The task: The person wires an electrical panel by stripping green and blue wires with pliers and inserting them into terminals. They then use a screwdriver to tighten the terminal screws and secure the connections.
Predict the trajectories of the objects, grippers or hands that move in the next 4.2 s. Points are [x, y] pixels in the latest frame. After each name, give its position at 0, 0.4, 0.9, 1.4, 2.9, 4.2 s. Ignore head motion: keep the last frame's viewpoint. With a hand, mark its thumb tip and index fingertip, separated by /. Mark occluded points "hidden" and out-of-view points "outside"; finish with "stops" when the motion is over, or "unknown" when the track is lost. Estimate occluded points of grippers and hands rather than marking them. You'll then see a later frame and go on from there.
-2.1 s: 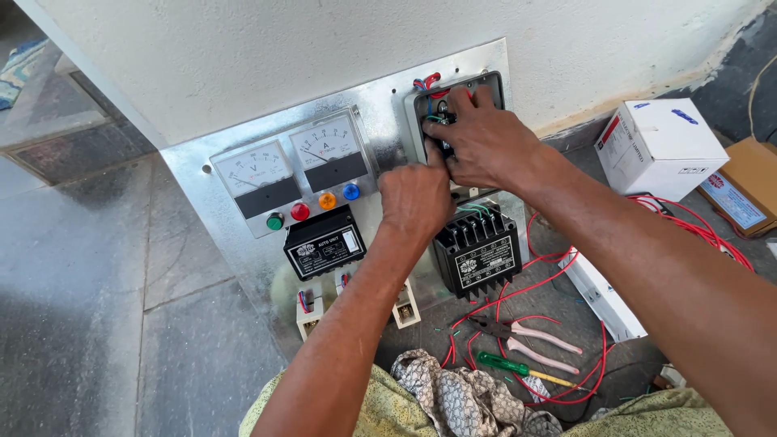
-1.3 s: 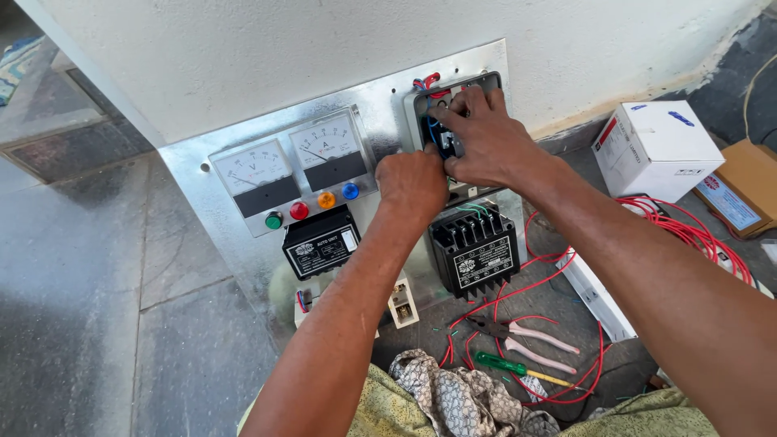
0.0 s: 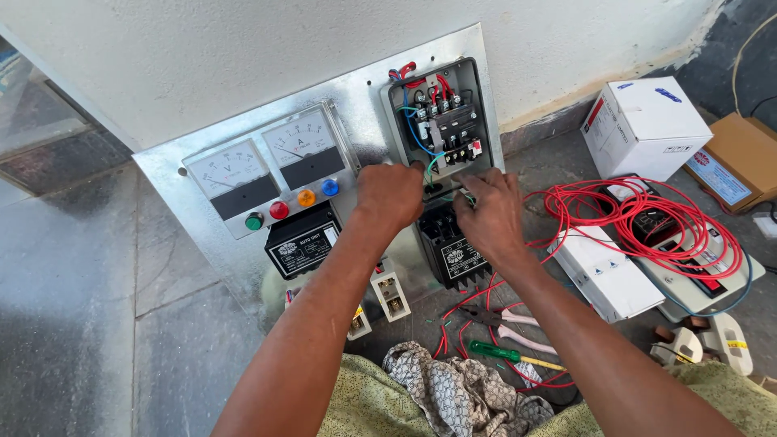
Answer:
green-handled screwdriver with yellow shaft: [522, 358] [522, 358] [522, 358] [522, 358] [522, 358] [481, 351]
left hand: [405, 196]/[413, 173] [406, 207]/[421, 173] [412, 203]/[418, 185] [442, 184]/[429, 171] [427, 162]/[422, 153] [452, 228]/[450, 207]
right hand: [462, 197]/[457, 179] [465, 210]/[475, 191] [449, 203]/[465, 193] [467, 189]/[468, 173] [444, 144]/[437, 132] [491, 354]/[485, 334]

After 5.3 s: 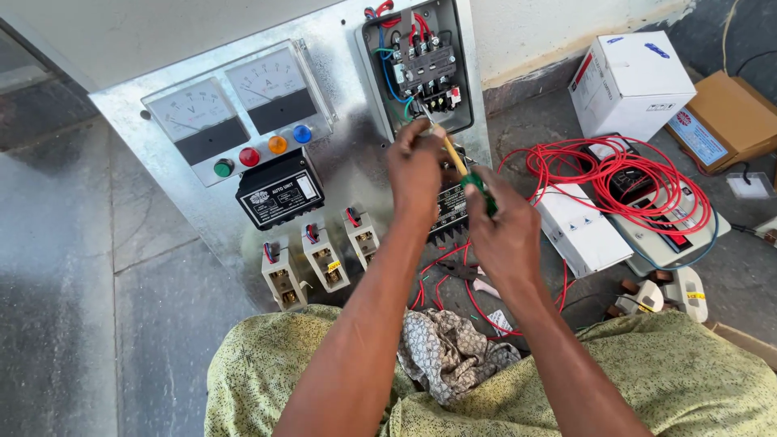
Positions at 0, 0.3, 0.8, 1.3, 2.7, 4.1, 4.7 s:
green-handled screwdriver with yellow shaft: [460, 165] [446, 157] [439, 150] [436, 136] [417, 124] [422, 116] [423, 113]
left hand: [436, 132]/[431, 118] [428, 122]/[430, 111] [431, 118]/[431, 111] [428, 107]/[428, 113] [406, 114]/[400, 95] [405, 111]/[403, 120] [395, 110]/[407, 126]
right hand: [471, 191]/[478, 168] [457, 182]/[461, 153] [455, 170]/[457, 147] [456, 145]/[447, 148] [448, 131]/[465, 118] [452, 110]/[471, 100] [455, 109]/[474, 93]

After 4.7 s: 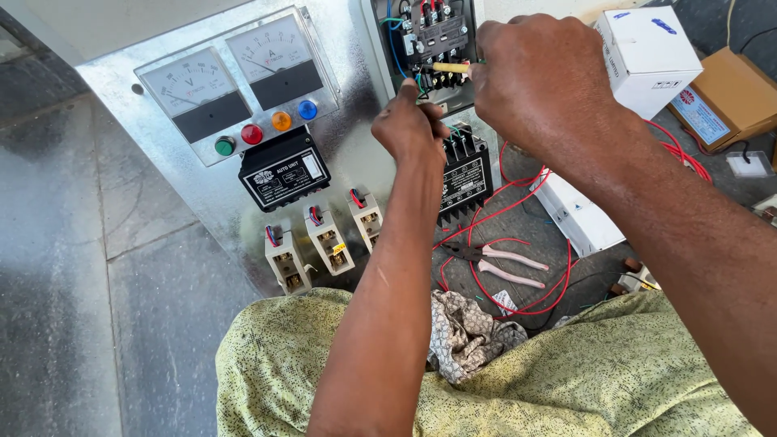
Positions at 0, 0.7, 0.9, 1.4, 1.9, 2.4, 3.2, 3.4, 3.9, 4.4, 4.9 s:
green-handled screwdriver with yellow shaft: [461, 68] [459, 70] [460, 70] [460, 72] [460, 70] [460, 71] [467, 69] [466, 71] [474, 82] [479, 84] [428, 81]
left hand: [410, 79]/[422, 95] [403, 83]/[411, 88] [405, 83]/[411, 91] [404, 84]/[417, 94] [402, 82]/[416, 91] [403, 85]/[416, 88] [408, 79]/[415, 76] [409, 76]/[417, 75] [407, 86]/[409, 81] [414, 76]/[411, 68] [419, 78]/[412, 69]
right hand: [479, 73]/[500, 57] [479, 76]/[497, 59] [479, 75]/[499, 62] [480, 78]/[502, 65] [478, 78]/[500, 63] [478, 78]/[500, 64] [483, 79]/[505, 65] [484, 80]/[506, 70] [494, 94]/[510, 82] [457, 136]/[462, 122] [439, 121]/[440, 69]

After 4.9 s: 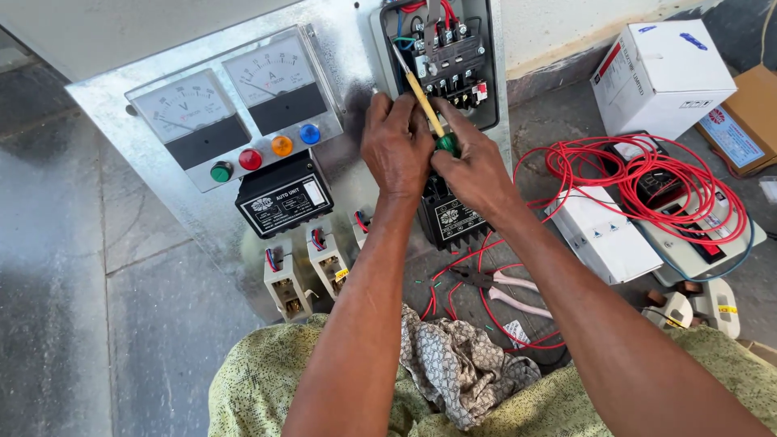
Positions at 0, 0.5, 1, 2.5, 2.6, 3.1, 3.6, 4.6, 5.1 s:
green-handled screwdriver with yellow shaft: [430, 113] [427, 116] [429, 115] [472, 143] [478, 160] [478, 147] [480, 128] [473, 121] [473, 119]
right hand: [442, 155]/[443, 100] [438, 158]/[441, 99] [438, 156]/[437, 97] [495, 184]/[489, 162] [496, 193]/[494, 164] [499, 177]/[494, 147] [503, 134]/[495, 129] [488, 143]/[507, 121] [491, 137]/[519, 128]

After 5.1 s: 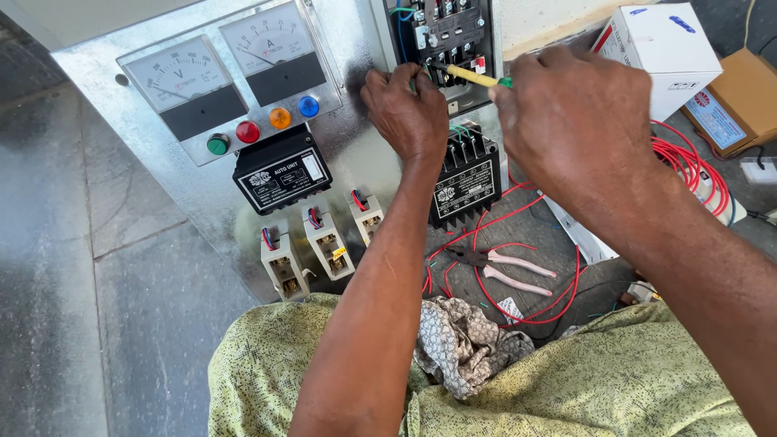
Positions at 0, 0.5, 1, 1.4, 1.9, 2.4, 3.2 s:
right hand: [503, 99]/[530, 89] [499, 96]/[532, 101] [500, 108]/[533, 97] [494, 108]/[528, 104] [495, 121]/[516, 96] [500, 92]/[513, 126] [495, 114]/[520, 96]

